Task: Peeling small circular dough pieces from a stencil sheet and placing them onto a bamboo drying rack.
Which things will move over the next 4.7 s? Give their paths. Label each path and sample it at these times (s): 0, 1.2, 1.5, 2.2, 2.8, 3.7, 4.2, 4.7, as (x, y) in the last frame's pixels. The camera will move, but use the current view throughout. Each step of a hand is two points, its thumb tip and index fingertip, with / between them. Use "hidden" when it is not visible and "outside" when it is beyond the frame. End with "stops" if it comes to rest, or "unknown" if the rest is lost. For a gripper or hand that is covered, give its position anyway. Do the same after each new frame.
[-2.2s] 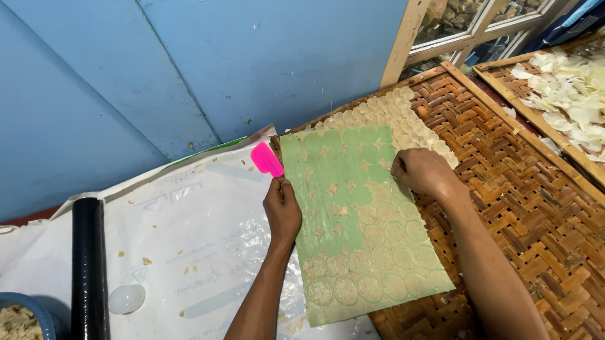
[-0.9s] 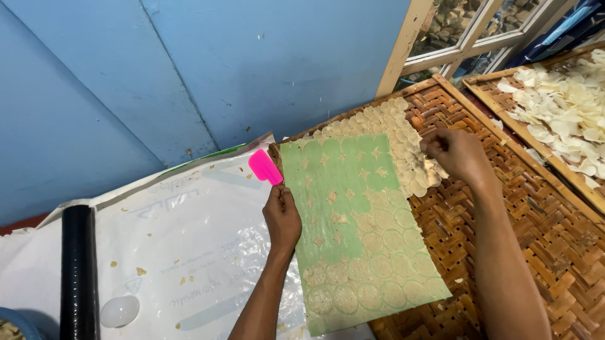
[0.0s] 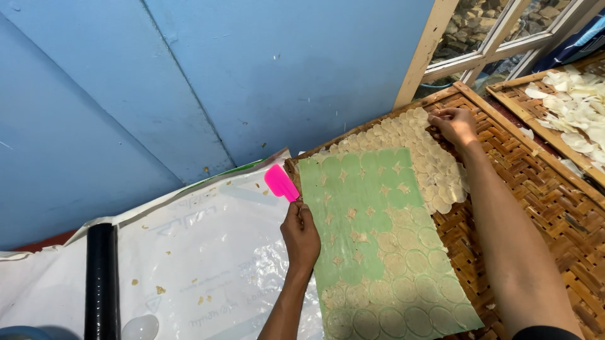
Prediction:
round dough piece: hidden (431, 216) (431, 216) (430, 213) (433, 215) (446, 168) (435, 129) (435, 127)
right hand: (427, 118)/(431, 117) (436, 212)/(429, 200) (429, 220)/(427, 208) (425, 215)/(428, 208) (431, 215)/(432, 209) (449, 165)/(448, 164) (434, 133)/(438, 131) (432, 131)/(436, 124)

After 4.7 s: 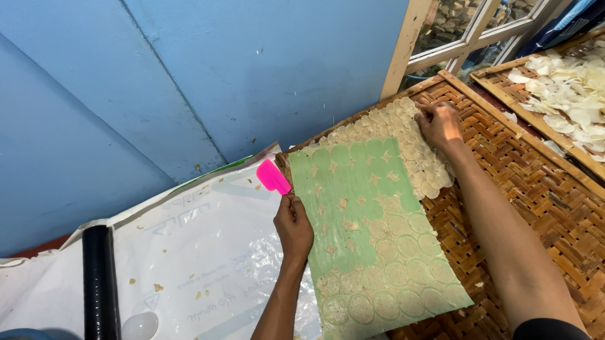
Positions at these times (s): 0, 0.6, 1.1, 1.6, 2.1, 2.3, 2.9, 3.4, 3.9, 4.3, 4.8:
round dough piece: (391, 206) (391, 206) (391, 206) (391, 206) (399, 206) (407, 192) (429, 121) (426, 121) hidden hidden hidden
right hand: (416, 118)/(419, 111) (415, 170)/(412, 157) (392, 203)/(393, 196) (394, 202)/(393, 187) (406, 202)/(406, 197) (414, 187)/(412, 182) (425, 120)/(428, 120) (424, 122)/(427, 120) (421, 146)/(429, 135) (402, 224)/(398, 211) (403, 224)/(406, 216)

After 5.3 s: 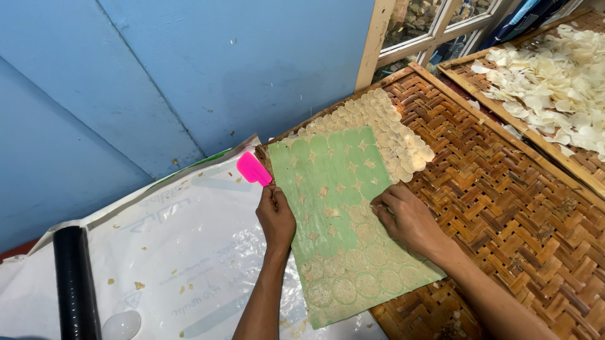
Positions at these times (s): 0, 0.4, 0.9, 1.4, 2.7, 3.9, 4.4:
round dough piece: (378, 208) (378, 209) (378, 211) (406, 131) hidden hidden hidden
right hand: (375, 210)/(376, 205) (376, 213)/(378, 206) (385, 209)/(383, 204) (404, 131)/(405, 129) (378, 210)/(373, 199) (359, 218)/(358, 209) (361, 217)/(363, 211)

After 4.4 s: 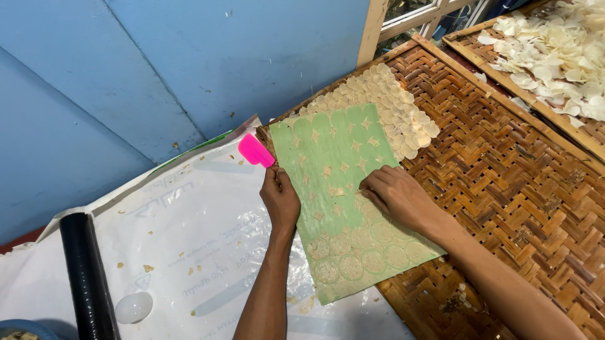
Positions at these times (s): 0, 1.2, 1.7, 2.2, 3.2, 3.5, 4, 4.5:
round dough piece: (365, 193) (419, 99) (419, 100) (418, 100) (419, 102) hidden hidden hidden
right hand: (363, 194)/(365, 187) (418, 99)/(422, 96) (417, 101)/(422, 97) (418, 99)/(425, 100) (432, 107)/(441, 112) (414, 183)/(413, 176) (382, 209)/(371, 193) (375, 209)/(379, 201)

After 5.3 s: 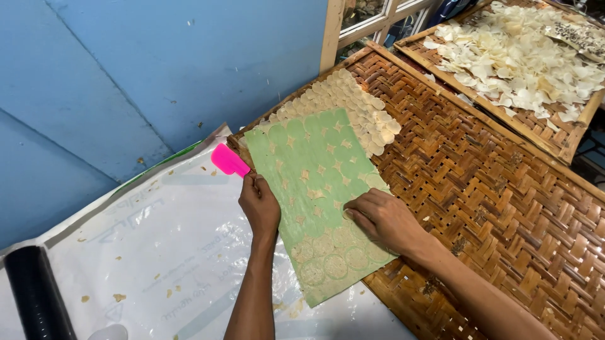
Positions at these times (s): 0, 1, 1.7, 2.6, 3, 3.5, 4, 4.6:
round dough piece: (348, 213) (388, 112) (387, 109) (389, 117) (387, 108) (383, 110) (384, 111) hidden
right hand: (350, 213)/(350, 210) (386, 112)/(389, 111) (386, 108)/(388, 106) (394, 113)/(395, 115) (383, 106)/(384, 107) (381, 111)/(385, 108) (385, 110)/(393, 101) (379, 188)/(372, 179)

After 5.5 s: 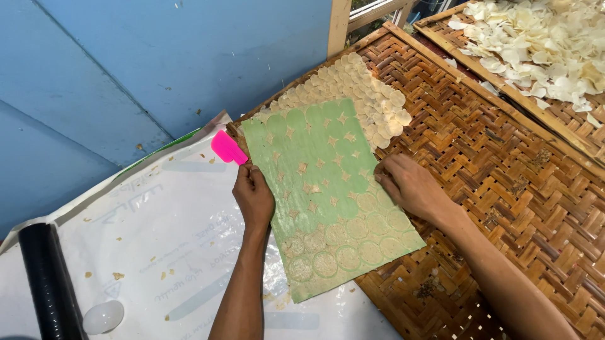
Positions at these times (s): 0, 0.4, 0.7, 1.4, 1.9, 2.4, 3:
green stencil sheet: (324, 198) (323, 198) (322, 199) (323, 201) (322, 200) (322, 200) (236, 230)
round dough piece: (377, 177) (379, 178) (387, 169) (405, 105) (405, 105) (406, 106) hidden
left hand: (254, 167)/(259, 173) (253, 166)/(260, 172) (253, 167)/(260, 172) (253, 167)/(259, 173) (253, 166)/(259, 173) (252, 166)/(258, 171) (137, 214)/(149, 214)
right hand: (378, 179)/(381, 171) (378, 181)/(381, 175) (394, 166)/(391, 159) (406, 102)/(409, 100) (406, 101)/(411, 102) (414, 99)/(412, 107) (298, 203)/(290, 173)

